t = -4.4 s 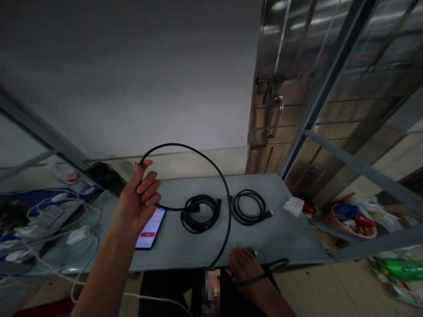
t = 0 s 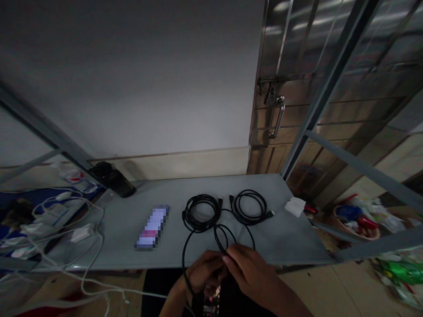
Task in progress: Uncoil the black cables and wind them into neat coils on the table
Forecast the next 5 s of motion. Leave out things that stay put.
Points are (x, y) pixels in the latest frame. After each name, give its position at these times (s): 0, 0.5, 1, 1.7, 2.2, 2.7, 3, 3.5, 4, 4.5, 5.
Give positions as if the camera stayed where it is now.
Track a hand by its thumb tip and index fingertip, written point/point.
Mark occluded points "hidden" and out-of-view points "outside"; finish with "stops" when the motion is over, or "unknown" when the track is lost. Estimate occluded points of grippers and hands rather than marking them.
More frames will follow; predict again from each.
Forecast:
black cable: (218, 247) (218, 249) (224, 248) (222, 251) (216, 250) (226, 243) (213, 226) (206, 205) (203, 213) stops
left hand: (228, 256)/(224, 272) (222, 243)/(228, 246) (225, 283)/(226, 274) (204, 257)/(207, 255) (192, 256)/(193, 253) (201, 238)/(210, 242) (206, 215)/(199, 207) (194, 198)/(197, 192) (193, 204)/(188, 197) (194, 203)/(194, 199) (198, 224)/(195, 207)
right hand: (226, 259)/(223, 262) (224, 288)/(221, 272) (216, 288)/(222, 271) (215, 287)/(216, 273) (227, 289)/(226, 265) unknown

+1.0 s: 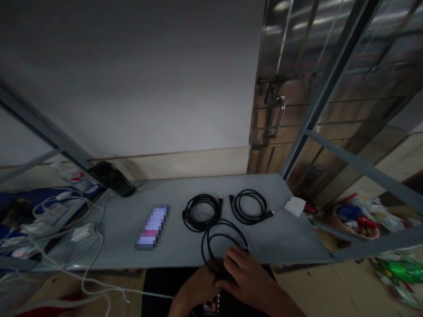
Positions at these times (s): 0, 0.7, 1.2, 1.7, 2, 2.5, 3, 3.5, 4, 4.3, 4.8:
black cable: (225, 247) (222, 250) (217, 249) (226, 242) (213, 226) (207, 205) (204, 213) stops
left hand: (226, 282)/(227, 273) (205, 256)/(208, 254) (193, 255)/(194, 252) (201, 237)/(211, 241) (206, 214)/(199, 206) (195, 197)/(197, 191) (194, 204)/(188, 196) (194, 202)/(194, 198) (198, 224)/(195, 207) (201, 231)/(197, 210) (206, 232)/(203, 213)
right hand: (217, 286)/(222, 269) (216, 286)/(217, 271) (228, 288)/(227, 264) unknown

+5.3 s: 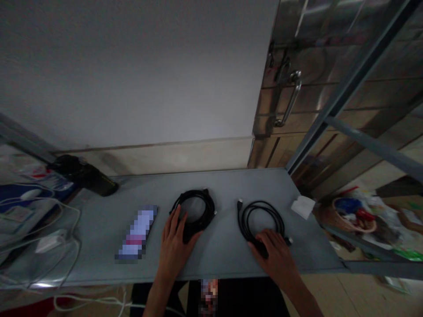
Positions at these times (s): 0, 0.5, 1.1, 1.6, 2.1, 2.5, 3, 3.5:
thinner black cable: (262, 225) (264, 224) (265, 230) (244, 258) (238, 256) (247, 255) (243, 255) (236, 261)
left hand: (198, 230)/(189, 212) (194, 233)/(187, 216) (199, 245)/(201, 237) (228, 268)/(228, 263) (214, 270)/(213, 252) (198, 273)/(202, 256) (211, 262)/(217, 249) (217, 270)/(225, 257)
right hand: (252, 243)/(256, 242) (253, 242)/(257, 241) (257, 255)/(258, 249) (249, 309)/(238, 291) (258, 295)/(246, 281) (292, 276)/(282, 269) (266, 282)/(257, 271) (240, 302)/(240, 263)

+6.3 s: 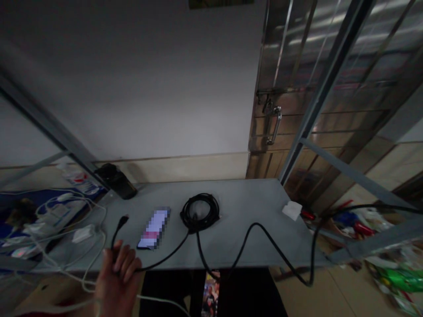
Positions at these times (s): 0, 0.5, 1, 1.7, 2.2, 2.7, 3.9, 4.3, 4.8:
black cable: (200, 212) (200, 212) (200, 212) (200, 212) (200, 212) (200, 212) (205, 215) (206, 216) (229, 217)
black cable: (200, 214) (200, 214) (200, 214) (200, 214) (200, 214) (200, 214) (205, 217) (206, 218) (229, 219)
thinner black cable: (256, 233) (226, 253) (223, 252) (224, 249) (219, 260) (208, 218) (205, 215) (206, 216) (229, 218)
left hand: (116, 246)/(118, 248) (193, 258)/(194, 255) (208, 254)/(217, 252) unknown

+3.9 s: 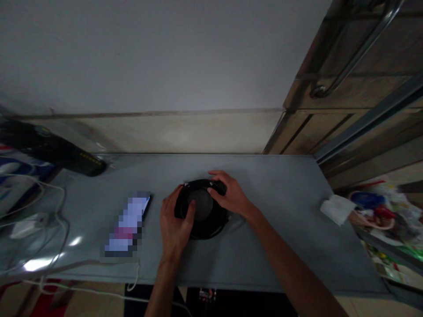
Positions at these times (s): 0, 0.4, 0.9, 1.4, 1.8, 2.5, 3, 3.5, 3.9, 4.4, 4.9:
black cable: (202, 210) (203, 210) (238, 216) (255, 211) (258, 210) (258, 210) (258, 210) (258, 210) (256, 208) (262, 195) (262, 194)
black cable: (202, 211) (203, 212) (238, 218) (255, 213) (258, 212) (258, 212) (258, 212) (258, 212) (256, 210) (262, 197) (262, 196)
thinner black cable: (202, 208) (203, 208) (238, 214) (255, 209) (262, 206) (262, 206) (262, 206) (262, 206) (258, 203) (264, 190) (265, 190)
left hand: (192, 201)/(184, 186) (190, 210)/(184, 189) (220, 211)/(223, 188) (241, 209)/(233, 188) (177, 240)/(175, 226) (179, 241)/(178, 233) (178, 241)/(179, 234) stops
right hand: (210, 189)/(211, 184) (208, 191)/(208, 179) (248, 204)/(246, 189) (257, 243)/(258, 226) (316, 254)/(324, 236) (312, 250)/(317, 241) (312, 249)/(317, 242) (284, 250)/(299, 231) (240, 236)/(246, 213) (249, 219)/(254, 200) (250, 218)/(253, 201)

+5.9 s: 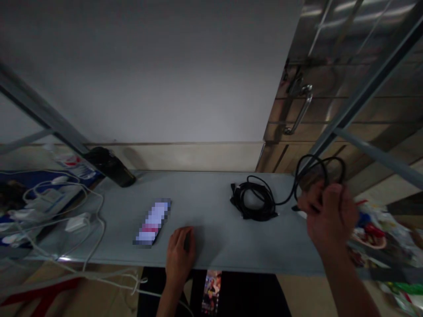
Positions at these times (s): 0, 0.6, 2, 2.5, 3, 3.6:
thinner black cable: (313, 180) (298, 225) hidden (286, 253) (259, 257) (237, 252)
left hand: (192, 234)/(193, 230) (228, 272)/(227, 251) unknown
right hand: (329, 181)/(321, 194) (398, 258)/(359, 265) unknown

